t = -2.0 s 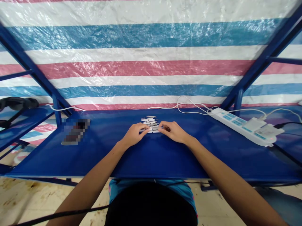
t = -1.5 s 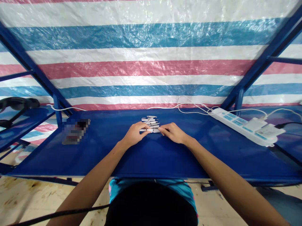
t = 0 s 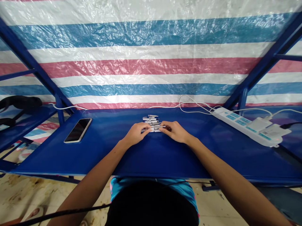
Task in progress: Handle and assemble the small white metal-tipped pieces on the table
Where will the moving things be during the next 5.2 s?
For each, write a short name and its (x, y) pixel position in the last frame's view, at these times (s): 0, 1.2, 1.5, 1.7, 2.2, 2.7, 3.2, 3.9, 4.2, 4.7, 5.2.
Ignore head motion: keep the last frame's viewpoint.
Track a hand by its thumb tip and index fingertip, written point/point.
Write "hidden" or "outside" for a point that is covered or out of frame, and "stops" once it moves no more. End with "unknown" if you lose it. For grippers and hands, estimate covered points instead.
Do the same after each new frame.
right hand: (157, 128)/(160, 132) (157, 128)/(161, 133) (157, 128)/(166, 135) (157, 128)/(168, 134) (157, 129)/(161, 131) (157, 129)/(165, 135) (157, 129)/(160, 131) (157, 128)/(163, 135) (157, 128)/(167, 135) (158, 128)/(161, 132) (158, 128)/(166, 134)

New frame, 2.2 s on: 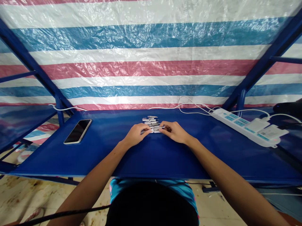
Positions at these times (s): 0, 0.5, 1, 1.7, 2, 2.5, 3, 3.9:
right hand: (157, 130)/(160, 132) (156, 129)/(165, 136) (156, 129)/(160, 132) (157, 129)/(163, 136) (157, 129)/(166, 136) (157, 129)/(161, 133) (157, 129)/(166, 135) (157, 128)/(159, 132)

